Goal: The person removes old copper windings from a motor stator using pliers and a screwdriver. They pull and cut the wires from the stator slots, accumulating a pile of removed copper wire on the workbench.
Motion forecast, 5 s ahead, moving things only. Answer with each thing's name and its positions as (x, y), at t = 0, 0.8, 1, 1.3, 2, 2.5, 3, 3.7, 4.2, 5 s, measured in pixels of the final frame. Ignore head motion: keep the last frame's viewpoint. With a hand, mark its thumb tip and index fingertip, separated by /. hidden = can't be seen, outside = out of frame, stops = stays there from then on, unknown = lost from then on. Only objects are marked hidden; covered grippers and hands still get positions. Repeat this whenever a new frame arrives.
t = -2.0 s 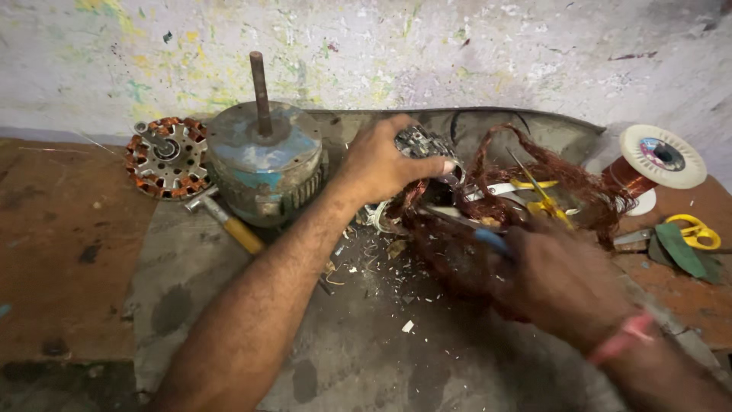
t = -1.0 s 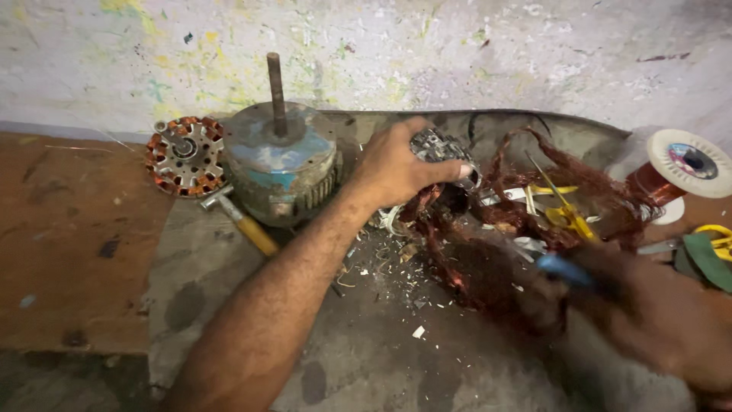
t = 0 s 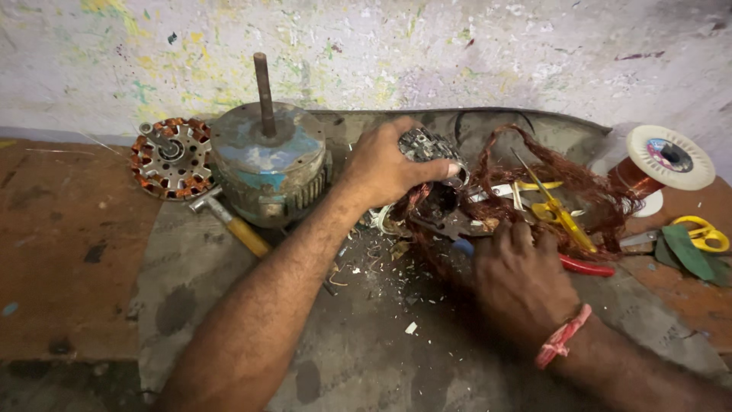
blue-handled pliers: (457, 243) (466, 250) (469, 248) (464, 244) (553, 212) (521, 227) stops
bundle of old copper windings: (446, 263) (462, 284) (457, 285) (450, 279) (485, 278) (518, 275) (501, 260) (504, 256) (510, 254) (510, 259)
left hand: (456, 171)/(411, 124) (455, 172)/(411, 123) (456, 168)/(413, 123) (454, 174)/(413, 124) (448, 159)/(415, 125) (435, 159)/(422, 129) (433, 159)/(421, 128) (428, 155)/(421, 130) (433, 158)/(426, 125) (433, 151)/(421, 121)
right hand: (484, 266)/(499, 247) (469, 274)/(468, 256) (474, 272)/(468, 267) (463, 267)/(470, 251) (544, 229)/(555, 231) (418, 233)/(445, 221) (406, 219)/(418, 216) (407, 212)/(419, 199) (408, 214)/(413, 216) (405, 207)/(418, 212)

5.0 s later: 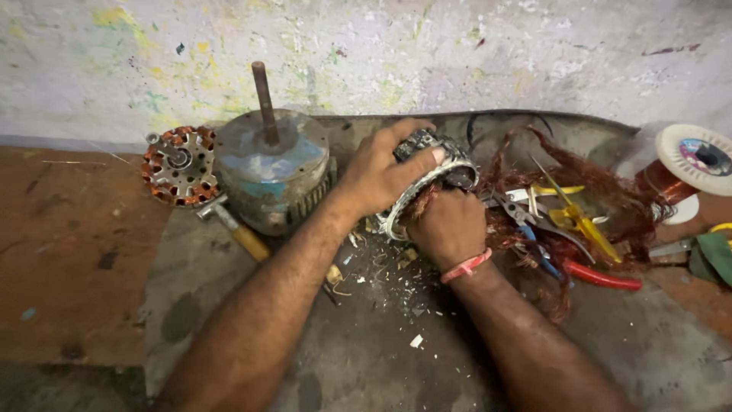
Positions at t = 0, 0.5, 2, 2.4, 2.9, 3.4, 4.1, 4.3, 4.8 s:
finned metal motor stator: (427, 176) (430, 176) (429, 188) (428, 187) (429, 187) (425, 188) stops
bundle of old copper windings: (524, 269) (525, 271) (551, 291) (546, 292) (546, 295) (545, 292) (540, 294) (540, 295) (523, 297)
left hand: (437, 157)/(428, 126) (445, 169)/(426, 131) (428, 169)/(406, 142) (417, 168)/(379, 156) (419, 166)/(382, 157) (416, 164)/(381, 159) (416, 167)/(379, 159) (413, 169)/(393, 161) (411, 169)/(402, 161)
right hand: (413, 213)/(427, 219) (420, 200)/(430, 212) (460, 236)/(477, 226) (451, 241)/(476, 213) (451, 243)/(456, 228) (443, 228)/(454, 223) (439, 218)/(447, 217) (432, 226)/(440, 226) (414, 255)/(422, 228)

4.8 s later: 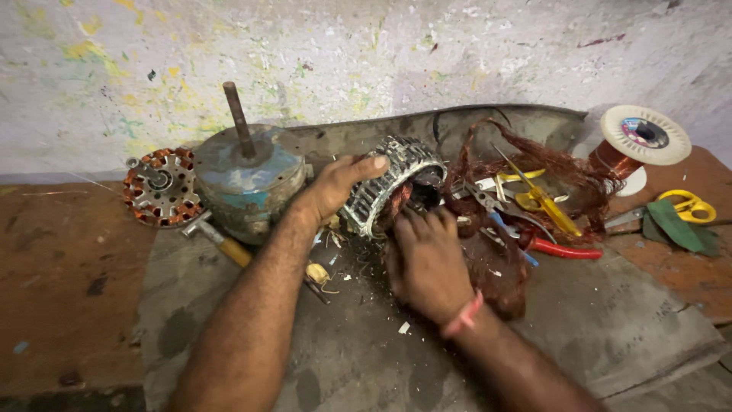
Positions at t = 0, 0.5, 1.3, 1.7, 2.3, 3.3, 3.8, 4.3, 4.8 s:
finned metal motor stator: (395, 184) (398, 182) (395, 182) (399, 182) (396, 183) (406, 180) stops
blue-handled pliers: (503, 217) (503, 217) (503, 217) (503, 217) (490, 236) (466, 243) (461, 234) (455, 238) (447, 244)
bundle of old copper windings: (494, 275) (484, 269) (416, 257) (402, 243) (450, 263) (451, 277) (447, 274) (453, 277) (439, 279)
left hand: (381, 166)/(375, 161) (385, 163)/(354, 158) (382, 163)/(356, 155) (382, 161)/(356, 152) (378, 165)/(374, 147) (394, 202)/(403, 130) (403, 214)/(406, 134) (397, 219)/(408, 140) (391, 201)/(407, 144)
right hand: (391, 246)/(396, 220) (509, 233)/(513, 212) (437, 303)/(419, 251) (392, 321)/(392, 273) (494, 250)/(508, 238) (485, 271)/(482, 266) (485, 239)/(476, 246) (472, 246)/(463, 257) (460, 255)/(451, 259)

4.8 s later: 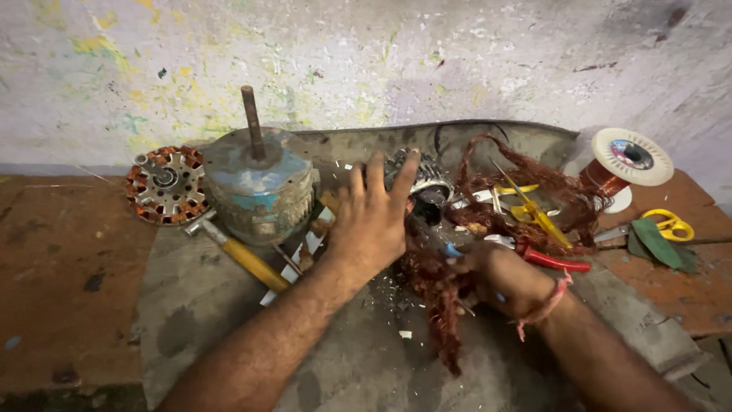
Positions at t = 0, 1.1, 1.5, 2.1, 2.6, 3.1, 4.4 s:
blue-handled pliers: (450, 252) (450, 246) (449, 241) (431, 235) (431, 240) (420, 238) (506, 241)
bundle of old copper windings: (435, 286) (437, 288) (439, 286) (437, 286) (430, 290) (407, 305) (422, 282)
left hand: (394, 209)/(412, 155) (416, 205)/(411, 159) (416, 202)/(412, 157) (416, 203)/(411, 158) (417, 203)/(413, 159) (417, 203)/(414, 161) (430, 199)/(403, 143)
right hand: (456, 264)/(446, 268) (465, 274)/(453, 268) (460, 254)/(457, 262) (436, 250)/(424, 253) (422, 265)/(433, 239) (402, 275)/(412, 243) (440, 251)/(437, 249)

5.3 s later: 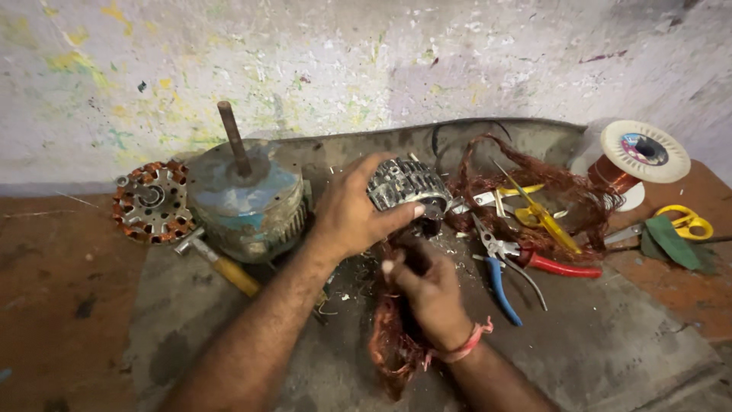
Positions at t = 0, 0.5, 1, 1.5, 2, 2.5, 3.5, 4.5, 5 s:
finned metal motor stator: (404, 198) (402, 198) (401, 192) (394, 188) (393, 187) (398, 193) stops
blue-handled pliers: (501, 262) (501, 262) (496, 268) (443, 273) (440, 269) (424, 256) (434, 258) (400, 241) (445, 260)
bundle of old copper windings: (392, 320) (403, 306) (403, 306) (403, 306) (397, 295) (405, 302) (402, 293) (403, 295) (421, 298)
left hand: (418, 209)/(401, 157) (413, 210)/(392, 160) (412, 194)/(384, 147) (403, 181)/(378, 141) (402, 181)/(369, 137) (414, 202)/(394, 150) (413, 207)/(396, 154) stops
right hand: (388, 263)/(393, 250) (447, 271)/(459, 239) (504, 284)/(510, 277) (468, 288)/(447, 283) (473, 279)/(445, 286) (428, 285)/(424, 269) (451, 270)/(435, 277) (411, 271)/(408, 264) (460, 295)/(457, 274)

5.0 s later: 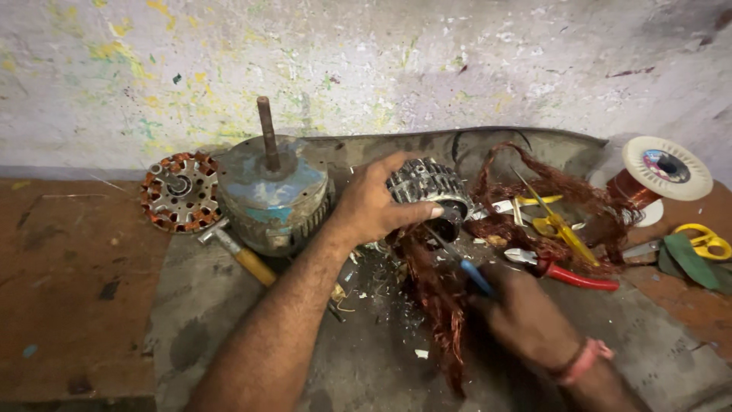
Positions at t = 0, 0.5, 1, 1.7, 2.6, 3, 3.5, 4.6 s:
blue-handled pliers: (465, 267) (520, 294) stops
bundle of old copper windings: (438, 303) (432, 299) (482, 296) (476, 294) (486, 244) (486, 244) (497, 247) (505, 265)
left hand: (435, 215)/(422, 162) (435, 215)/(419, 160) (436, 216)/(423, 162) (441, 211)/(419, 155) (437, 212)/(417, 160) (441, 211)/(409, 155) (441, 209)/(415, 158) (440, 211)/(421, 161)
right hand: (478, 302)/(475, 282) (485, 278)/(489, 262) (491, 267)/(488, 247) (363, 360)/(382, 305) (432, 265)/(436, 263) (436, 254)/(446, 252) (418, 255)/(416, 235) (410, 231)/(425, 229)

